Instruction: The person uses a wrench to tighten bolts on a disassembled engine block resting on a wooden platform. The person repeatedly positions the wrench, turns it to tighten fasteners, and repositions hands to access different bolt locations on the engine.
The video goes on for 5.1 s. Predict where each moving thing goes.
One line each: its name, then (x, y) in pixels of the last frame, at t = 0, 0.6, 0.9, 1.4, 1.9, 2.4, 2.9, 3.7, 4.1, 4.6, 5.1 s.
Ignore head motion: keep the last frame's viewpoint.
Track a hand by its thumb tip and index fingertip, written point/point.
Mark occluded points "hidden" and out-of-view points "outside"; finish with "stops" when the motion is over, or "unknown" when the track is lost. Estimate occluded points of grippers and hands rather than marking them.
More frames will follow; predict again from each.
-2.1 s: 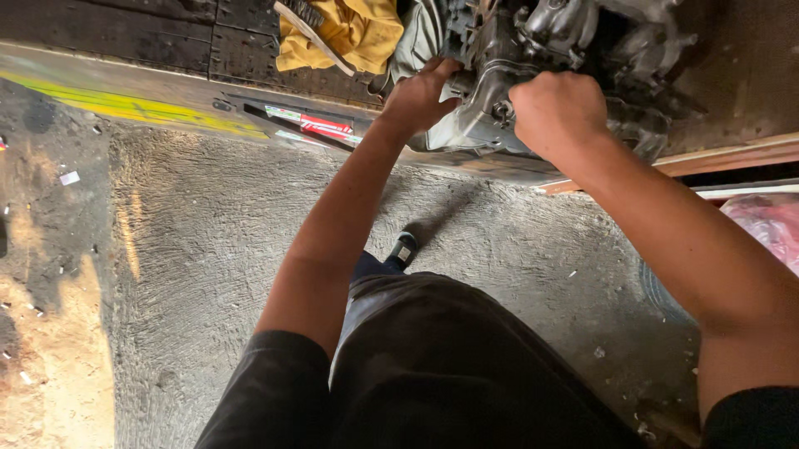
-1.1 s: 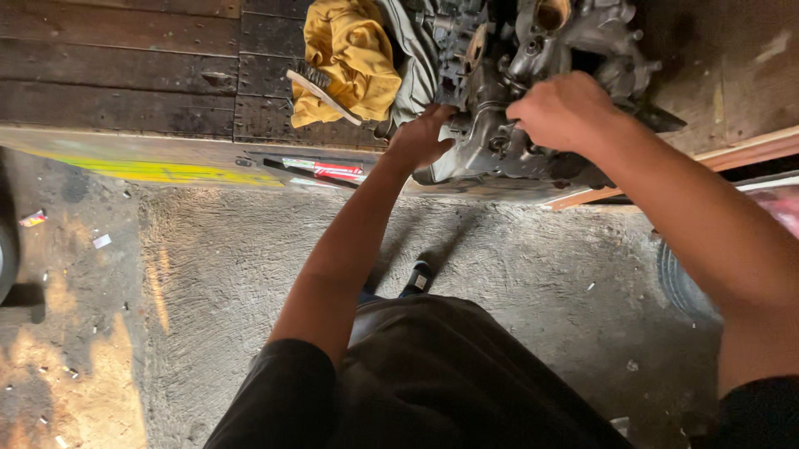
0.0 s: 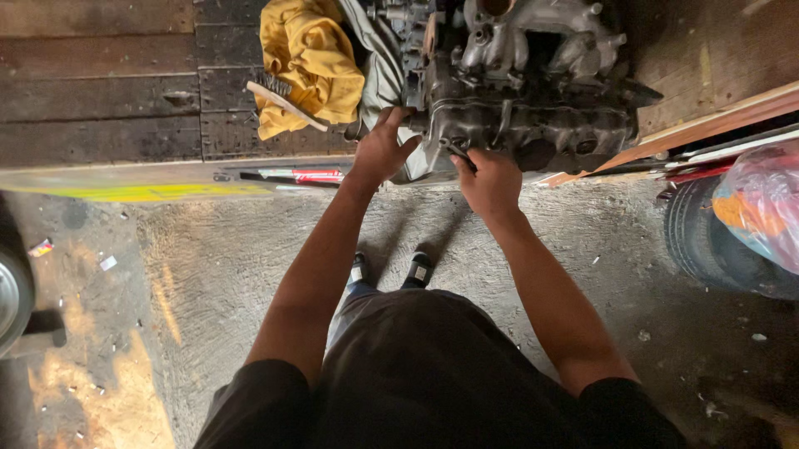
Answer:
metal wrench with dark handle: (462, 156) (460, 156) (464, 160) (463, 157) (460, 161) (464, 164) (470, 165) (466, 161) (464, 167) (472, 165) (486, 173)
left hand: (419, 142)/(410, 112) (427, 111)/(409, 107) (426, 90)/(422, 97) (422, 90)/(419, 96) (418, 92)/(415, 99) (417, 93)/(415, 95) (416, 95)/(415, 100) (415, 98)/(412, 102) (418, 94)/(415, 101) (427, 89)/(423, 98) (431, 94)/(417, 93)
right hand: (453, 159)/(465, 167) (453, 157)/(464, 164) (458, 159)/(462, 167) (459, 159)/(463, 169) (455, 163)/(461, 167) (457, 160)/(460, 170) (460, 170)/(457, 171) (451, 159)/(462, 167) (453, 165)/(460, 171) (456, 161)/(465, 176) (471, 168)/(476, 171)

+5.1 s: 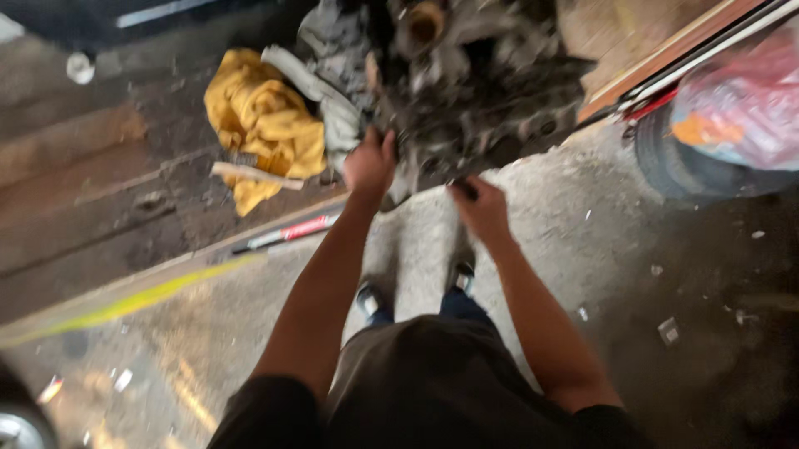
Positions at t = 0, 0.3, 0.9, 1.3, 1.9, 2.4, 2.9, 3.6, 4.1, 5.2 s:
metal wrench with dark handle: (464, 188) (511, 215) (564, 184) (561, 168) (553, 170) (553, 153) (539, 152) (544, 161) (541, 163) (538, 172)
left hand: (390, 134)/(377, 136) (367, 166)/(352, 155) (460, 238)/(447, 214) (504, 182)/(501, 157) (514, 164)/(504, 125) (512, 159)/(503, 129) (507, 154)/(497, 132) (511, 154)/(502, 133) stops
right hand: (450, 188)/(455, 190) (509, 221)/(503, 213) (567, 193)/(559, 190) (555, 169)/(555, 164) (543, 173)/(544, 168) (554, 156)/(554, 151) (543, 156)/(542, 156) (544, 165)/(545, 160) (544, 166)/(549, 168) (532, 172)/(533, 174)

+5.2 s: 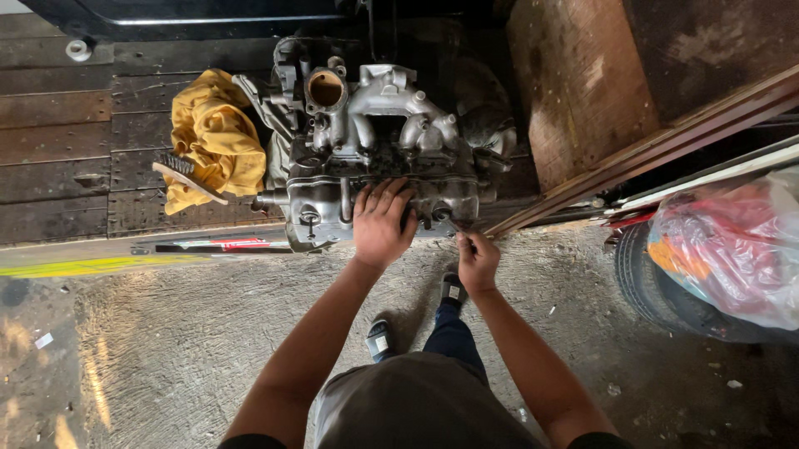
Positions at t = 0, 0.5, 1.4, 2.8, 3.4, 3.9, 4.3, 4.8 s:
metal wrench with dark handle: (464, 236) (470, 227) (451, 204) (476, 216) (462, 248) (442, 243) stops
right hand: (458, 234)/(460, 236) (466, 230)/(469, 224) (466, 199)/(449, 204) (482, 229)/(482, 214) (468, 241)/(469, 231) (445, 241)/(444, 240) (442, 243)/(442, 239) (438, 240)/(438, 238)

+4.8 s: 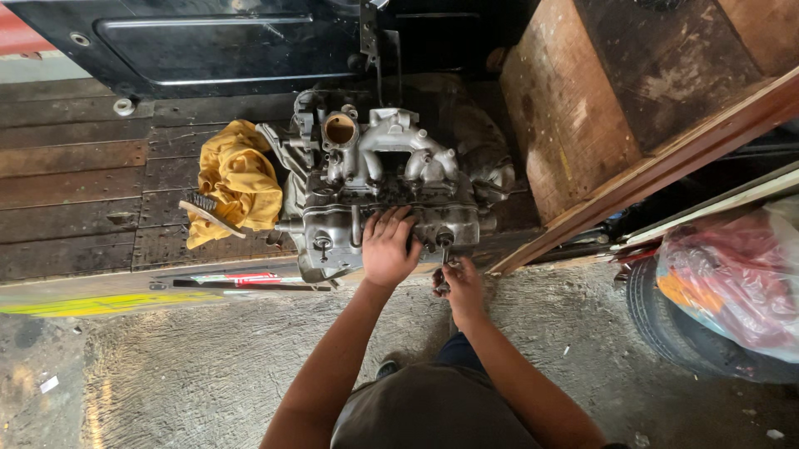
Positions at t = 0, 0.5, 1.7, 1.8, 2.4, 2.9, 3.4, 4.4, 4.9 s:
metal wrench with dark handle: (444, 268) (439, 265) (457, 261) (461, 258) (494, 235) (477, 287) (462, 269) (459, 268) (451, 272)
right hand: (443, 266)/(443, 264) (437, 263)/(439, 265) (455, 262)/(458, 261) (459, 259)/(463, 258) (496, 237)/(501, 230) (480, 285)/(482, 277) (466, 266)/(466, 261) (458, 267)/(457, 271) (452, 272)/(451, 274)

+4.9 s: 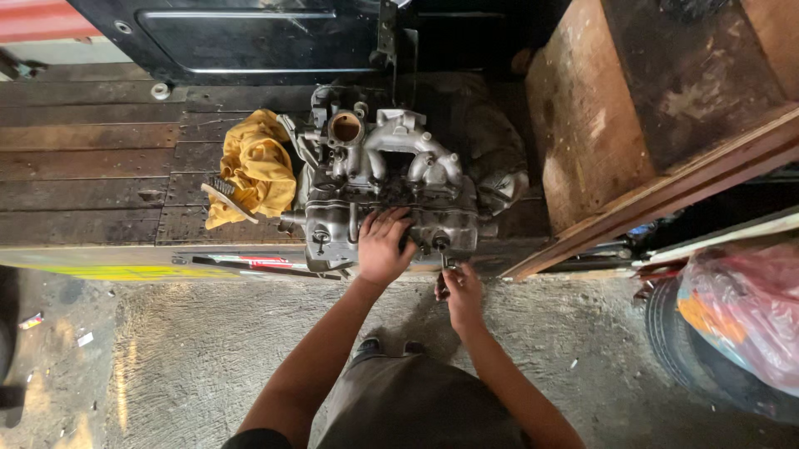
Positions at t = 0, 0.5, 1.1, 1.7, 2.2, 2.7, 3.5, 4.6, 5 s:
metal wrench with dark handle: (444, 269) (447, 275) (449, 269) (450, 266) (451, 264) (454, 263) (451, 243) (449, 263) (441, 263)
right hand: (445, 270)/(444, 271) (449, 274)/(451, 273) (449, 268)/(450, 268) (447, 268)/(449, 268) (449, 267)/(449, 267) (450, 264)/(454, 264) (461, 253)/(456, 251) (446, 269)/(446, 269) (437, 264)/(437, 270)

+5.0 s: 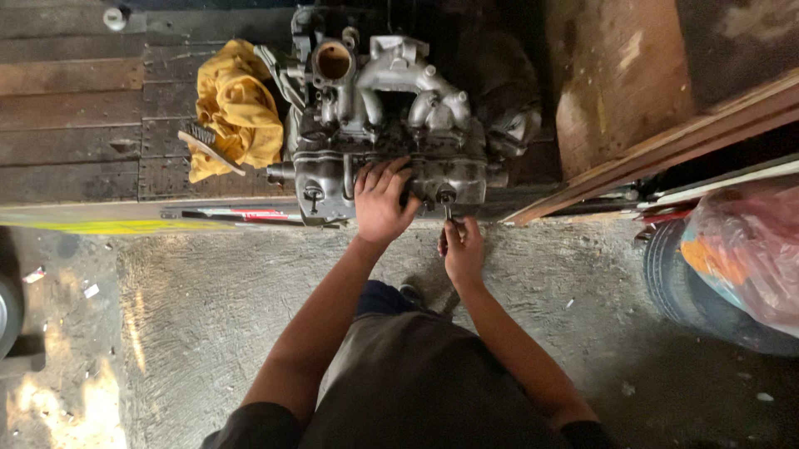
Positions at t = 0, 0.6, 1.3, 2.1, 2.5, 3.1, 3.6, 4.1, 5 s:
metal wrench with dark handle: (449, 221) (471, 211) (470, 222) (456, 219) (473, 207) (500, 199) (457, 226) (450, 223) (463, 190)
right hand: (446, 223)/(445, 228) (469, 214)/(473, 209) (470, 225)/(467, 227) (451, 224)/(453, 225) (469, 214)/(475, 206) (490, 207)/(494, 201) (458, 230)/(457, 232) (451, 227)/(449, 225) (477, 202)/(468, 198)

